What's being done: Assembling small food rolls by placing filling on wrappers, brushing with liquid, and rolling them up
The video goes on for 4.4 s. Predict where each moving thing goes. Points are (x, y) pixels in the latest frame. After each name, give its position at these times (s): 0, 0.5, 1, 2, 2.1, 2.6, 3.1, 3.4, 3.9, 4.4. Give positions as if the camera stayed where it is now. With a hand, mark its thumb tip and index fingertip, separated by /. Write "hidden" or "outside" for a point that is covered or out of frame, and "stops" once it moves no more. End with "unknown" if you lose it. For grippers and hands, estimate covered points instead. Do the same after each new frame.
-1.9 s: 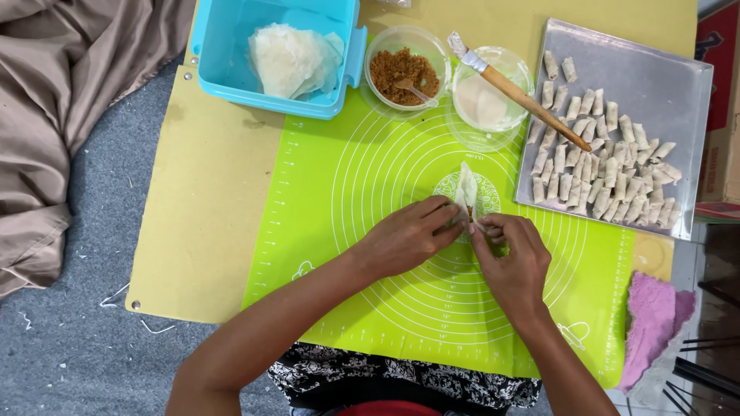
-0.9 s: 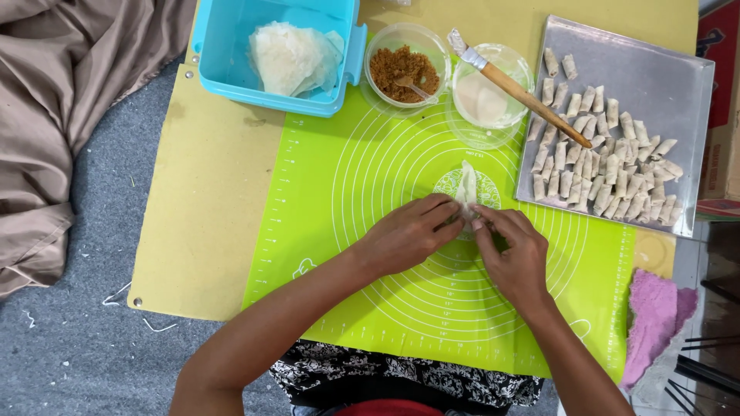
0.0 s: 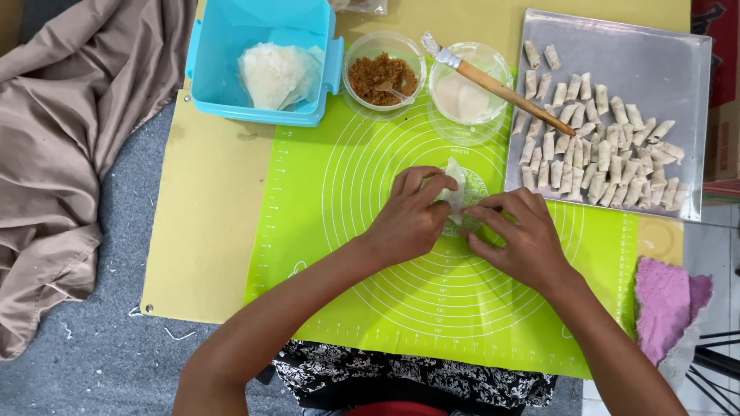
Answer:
small filled pastry roll: (454, 192) (456, 186) (455, 186) (458, 186) (459, 186) (460, 181) (458, 179) (463, 178) (456, 180) (457, 184)
left hand: (447, 208)/(438, 215) (446, 205)/(448, 203) (446, 203)/(441, 207) (449, 194)/(441, 200) (450, 193)/(444, 201) (447, 187)/(443, 190) (448, 185)/(443, 190) (453, 182)/(445, 189) (447, 190)/(440, 191) (449, 195)/(446, 193)
right hand: (469, 229)/(467, 212) (460, 210)/(467, 207) (459, 208)/(462, 205) (460, 200)/(463, 197) (463, 198)/(467, 199) (472, 194)/(469, 189) (464, 194)/(466, 186) (468, 187)/(466, 187) (463, 193)/(461, 187) (462, 190)/(462, 190)

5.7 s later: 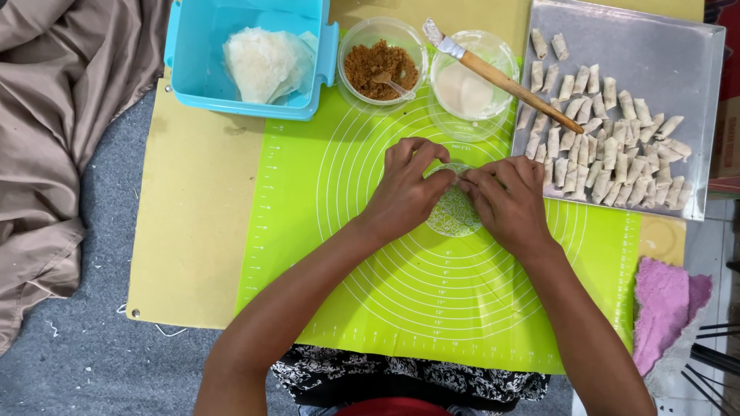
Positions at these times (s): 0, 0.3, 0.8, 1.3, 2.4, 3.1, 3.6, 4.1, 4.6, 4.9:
small filled pastry roll: (457, 174) (456, 172) (458, 170) (464, 168) (481, 165) (610, 159) (613, 156) (611, 174) hidden hidden
left hand: (448, 182)/(449, 183) (445, 176)/(449, 177) (443, 173)/(449, 172) (447, 164)/(452, 163) (480, 171)/(481, 154) (583, 193)/(609, 154) (588, 178)/(605, 144) (595, 184)/(623, 147) (465, 168)/(479, 154) (301, 117)/(303, 104)
right hand: (468, 181)/(466, 176) (469, 183)/(466, 176) (472, 179)/(464, 168) (503, 173)/(497, 157) (519, 178)/(526, 165) (620, 156)/(630, 152) (632, 152)/(631, 150) (632, 167)/(633, 163) (510, 155)/(515, 151) (353, 140)/(355, 132)

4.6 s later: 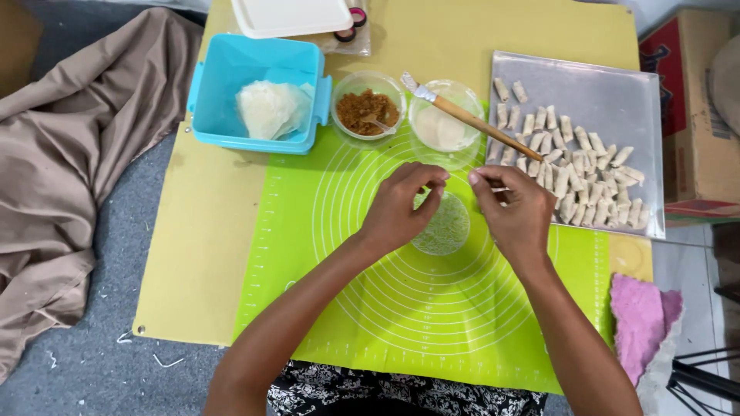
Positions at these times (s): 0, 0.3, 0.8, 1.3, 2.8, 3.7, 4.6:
thin triangular pastry wrapper: hidden hidden hidden hidden (285, 97) (297, 104) (316, 112)
thin triangular pastry wrapper: hidden hidden hidden hidden (305, 103) (314, 110) (303, 119)
left hand: (439, 188)/(449, 176) (300, 146)/(301, 135) (229, 122)/(224, 99) (228, 114)/(225, 98) (278, 125)/(271, 112) (294, 133)/(290, 120) (284, 128)/(280, 123)
right hand: (476, 176)/(479, 173) (342, 164)/(344, 157) (269, 124)/(249, 113) (269, 113)/(265, 117) (295, 131)/(298, 98) (308, 129)/(311, 114) (323, 127)/(328, 123)

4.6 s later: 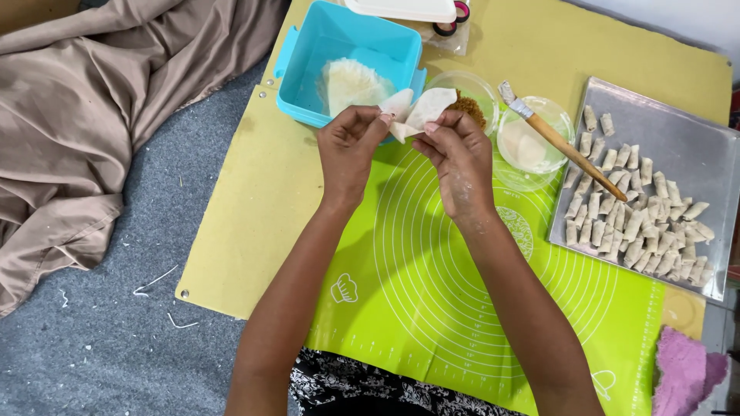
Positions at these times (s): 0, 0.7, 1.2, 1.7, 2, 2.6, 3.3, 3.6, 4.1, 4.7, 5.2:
thin triangular pastry wrapper: (430, 110) (435, 130) (438, 142) (486, 204) (488, 233) (494, 240) stops
thin triangular pastry wrapper: (395, 111) (374, 108) (365, 94) (356, 94) stops
small clear plastic spoon: (464, 129) (464, 129) (464, 129) (464, 129) (464, 129) (464, 129) (464, 129) (465, 126) (460, 102) (458, 124) (459, 123)
left hand: (387, 118)/(385, 113) (349, 109)/(346, 115) (353, 72)/(349, 76) (478, 205)/(488, 177) (473, 230)/(484, 225) (480, 244)/(502, 215) (445, 138)/(448, 157) (443, 132)/(443, 149) (440, 134)/(441, 149) stops
right hand: (430, 126)/(434, 123) (462, 146)/(465, 139) (468, 154)/(474, 141) (503, 192)/(535, 171) (500, 248)/(507, 222) (507, 260)/(517, 238) (499, 150)/(503, 150) (484, 137)/(490, 133) (479, 104)/(477, 99) (481, 129)/(483, 125) (487, 129)/(489, 125)

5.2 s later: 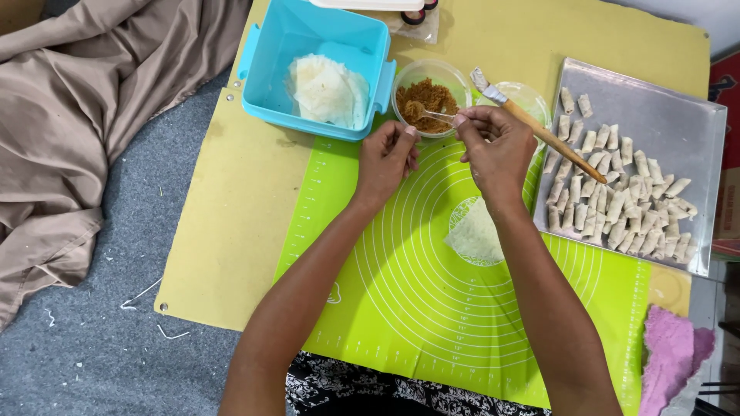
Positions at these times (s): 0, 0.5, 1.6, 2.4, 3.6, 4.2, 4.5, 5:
small clear plastic spoon: (434, 114) (451, 115) (511, 236) (506, 238) (507, 241) (508, 237) (508, 237) (518, 235)
spoonful of brown filling: (415, 110) (431, 111) (491, 230) (486, 233) (484, 238) stops
left hand: (411, 129)/(418, 142) (414, 129)/(419, 141) (469, 225)/(474, 219) (468, 236)/(475, 231) (470, 237)/(474, 234) (475, 244)/(474, 235) (474, 239)/(474, 235) (469, 238)/(475, 236)
right hand: (460, 119)/(462, 115) (481, 120)/(486, 115) (547, 247)/(552, 240) (540, 246)/(545, 243) (545, 249)/(549, 248) (544, 247)/(549, 245) (543, 247)/(549, 243) (552, 246)/(558, 242)

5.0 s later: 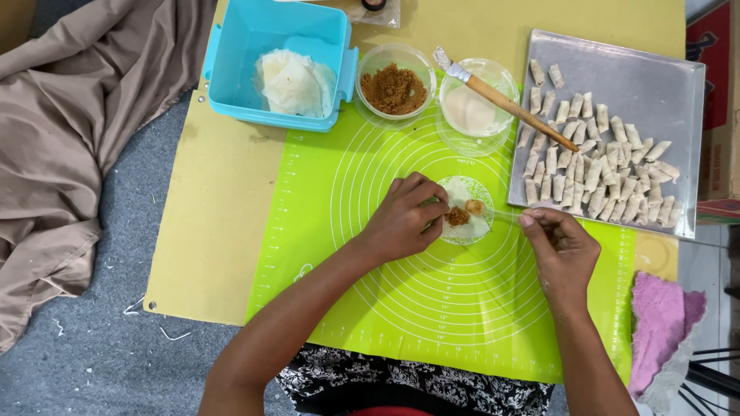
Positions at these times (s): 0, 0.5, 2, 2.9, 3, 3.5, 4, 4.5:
small clear plastic spoon: (494, 211) (499, 207) (394, 99) stops
wooden-handled pastry brush: hidden hidden (507, 106) (572, 132) (560, 130) (548, 135) (597, 144) (588, 182)
left hand: (440, 216)/(446, 214) (436, 209)/(438, 210) (422, 143)/(418, 137) (462, 130)/(455, 135) (463, 130)/(456, 137) (458, 131)/(455, 136) (457, 130)/(453, 135) (451, 148)/(443, 147)
right hand: (525, 218)/(530, 214) (530, 214)/(536, 210) (489, 151)/(483, 142) (600, 137)/(592, 130) (580, 136)/(576, 128) (588, 136)/(576, 132) (655, 141)/(637, 143) (641, 178)/(628, 182)

